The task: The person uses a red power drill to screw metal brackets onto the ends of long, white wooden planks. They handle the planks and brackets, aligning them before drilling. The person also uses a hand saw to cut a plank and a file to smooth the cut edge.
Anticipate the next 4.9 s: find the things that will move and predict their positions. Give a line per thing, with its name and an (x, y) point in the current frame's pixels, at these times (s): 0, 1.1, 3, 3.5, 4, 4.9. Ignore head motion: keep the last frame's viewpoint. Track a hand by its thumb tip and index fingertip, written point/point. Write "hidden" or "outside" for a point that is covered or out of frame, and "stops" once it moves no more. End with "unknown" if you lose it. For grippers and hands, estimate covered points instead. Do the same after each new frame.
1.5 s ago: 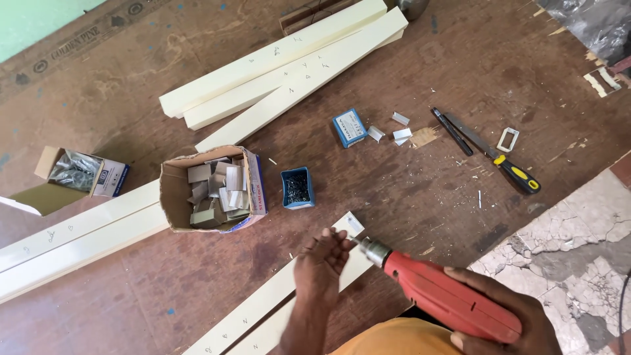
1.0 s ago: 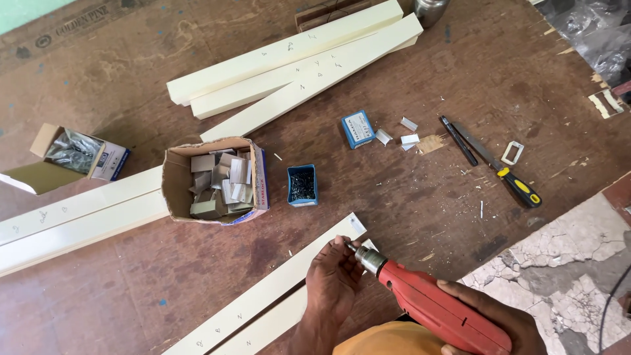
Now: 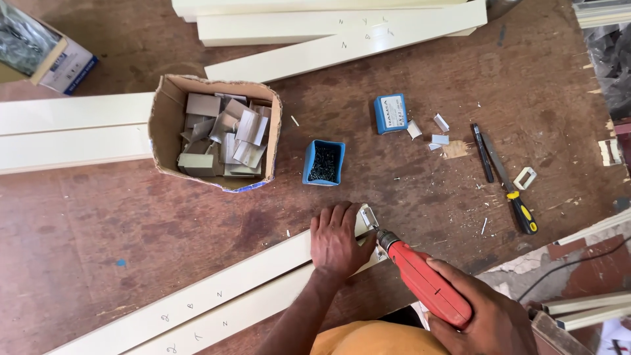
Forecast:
red power drill: (427, 282) (419, 268) hidden hidden hidden (436, 288)
white plank with end brackets: (202, 299) (211, 266) (337, 229) stops
white plank with end brackets: (212, 328) (212, 328) (212, 328) (212, 328) (212, 328) (218, 310)
left hand: (372, 235)/(355, 205) (368, 224)/(361, 201) (363, 199)/(366, 208) (363, 197)/(366, 205) (355, 207)/(358, 213) (375, 238)/(354, 196)
right hand: (433, 315)/(437, 257) (431, 299)/(417, 236) unknown

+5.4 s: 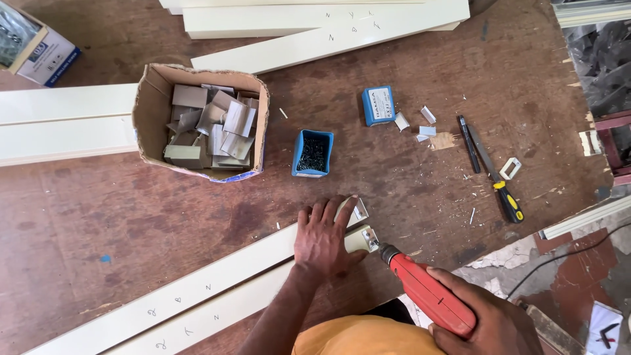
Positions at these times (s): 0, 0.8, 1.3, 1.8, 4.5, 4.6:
red power drill: (430, 293) (414, 282) (407, 273) (400, 278) hidden (418, 251)
white plank with end brackets: (192, 293) (205, 264) (205, 261) (212, 277) (191, 296) (191, 296)
white plank with end brackets: (202, 323) (226, 310) (225, 308) (240, 300) (227, 310) (227, 310)
left hand: (364, 255)/(351, 196) (368, 248)/(357, 195) (369, 247)/(357, 194) (362, 242)/(345, 189) (321, 194)/(332, 199) (327, 194)/(337, 202)
right hand: (440, 327)/(438, 269) (435, 311)/(406, 257) (416, 288)/(401, 248) (414, 304)/(399, 248) unknown

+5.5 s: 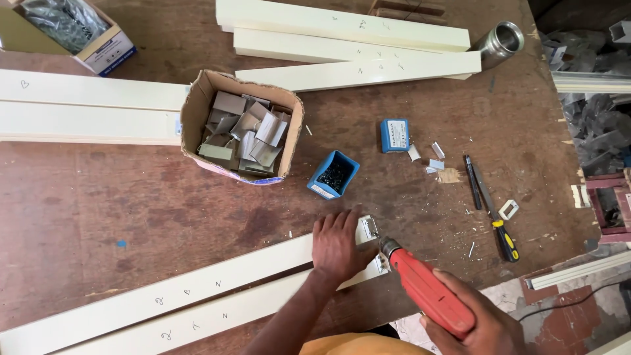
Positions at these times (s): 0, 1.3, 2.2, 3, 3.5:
red power drill: (430, 292) (408, 274) (461, 266) (453, 228) (453, 228)
white plank with end brackets: (197, 287) (219, 274) (206, 289) (203, 288) (181, 320)
left hand: (376, 248)/(356, 209) (373, 234)/(367, 215) (367, 258)/(359, 225) (302, 297)/(285, 240) (275, 308)/(272, 273)
right hand: (424, 316)/(441, 267) (427, 299)/(410, 262) (506, 269)/(499, 223) (369, 238)/(370, 224) (378, 263)/(382, 248)

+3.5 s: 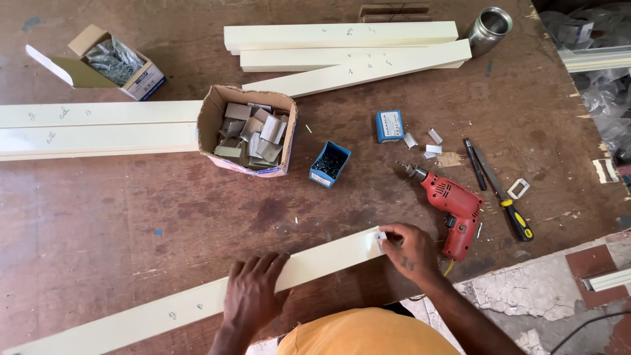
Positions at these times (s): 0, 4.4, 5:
white plank with end brackets: (207, 300) (11, 161) (11, 161)
plain white plank: (360, 70) (338, 176) (290, 241)
plain white plank: (335, 57) hidden (290, 258)
left hand: (288, 287)/(283, 256) (217, 245)/(214, 233) (131, 298)/(95, 290)
right hand: (382, 240)/(384, 226) (396, 142)/(390, 139) (388, 234)/(391, 229)

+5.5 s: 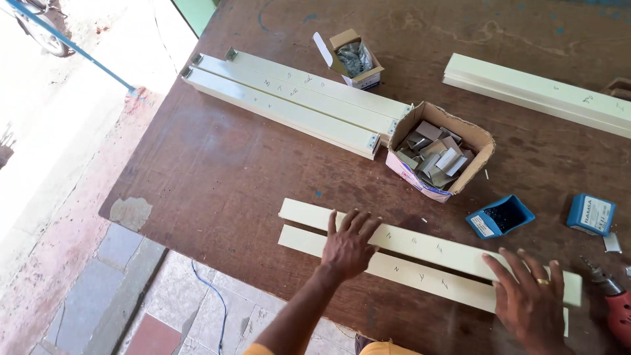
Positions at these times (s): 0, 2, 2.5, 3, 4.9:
plain white plank: (424, 248) (367, 238) (360, 229) (354, 221) hidden
plain white plank: (419, 277) (324, 262) (296, 257) (267, 253) hidden
file with yellow and black handle: hidden (411, 237) (296, 225) (289, 203) (274, 225)
left hand: (378, 252)/(378, 221) (418, 295)/(427, 242) unknown
right hand: (490, 287)/(487, 256) (429, 253)/(421, 217) (329, 228)/(311, 213) (318, 206)/(304, 192) (307, 224)/(294, 209)

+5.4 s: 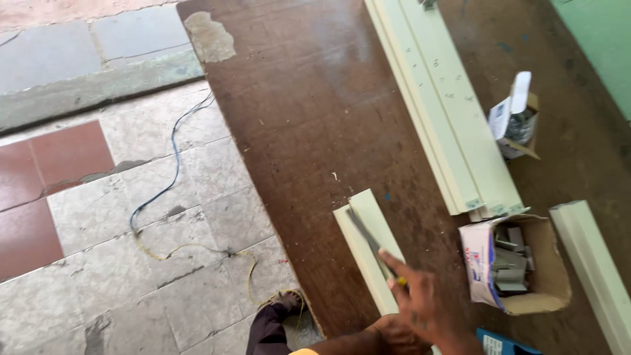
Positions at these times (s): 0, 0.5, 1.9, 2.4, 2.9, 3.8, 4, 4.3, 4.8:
plain white plank: hidden (390, 262) hidden (398, 270) (388, 287) (366, 326) (366, 340) (373, 324) (368, 330)
plain white plank: hidden (352, 271) (352, 271) (352, 271) (352, 271) (351, 333) outside (364, 343) (357, 346)
file with yellow and black handle: (386, 266) (413, 244) (383, 198) (402, 214) (397, 212) (406, 235) stops
right hand: (387, 282)/(381, 249) (406, 252)/(408, 223) (383, 207)/(385, 188) (394, 217)/(395, 193) (395, 231)/(395, 207) outside outside outside outside

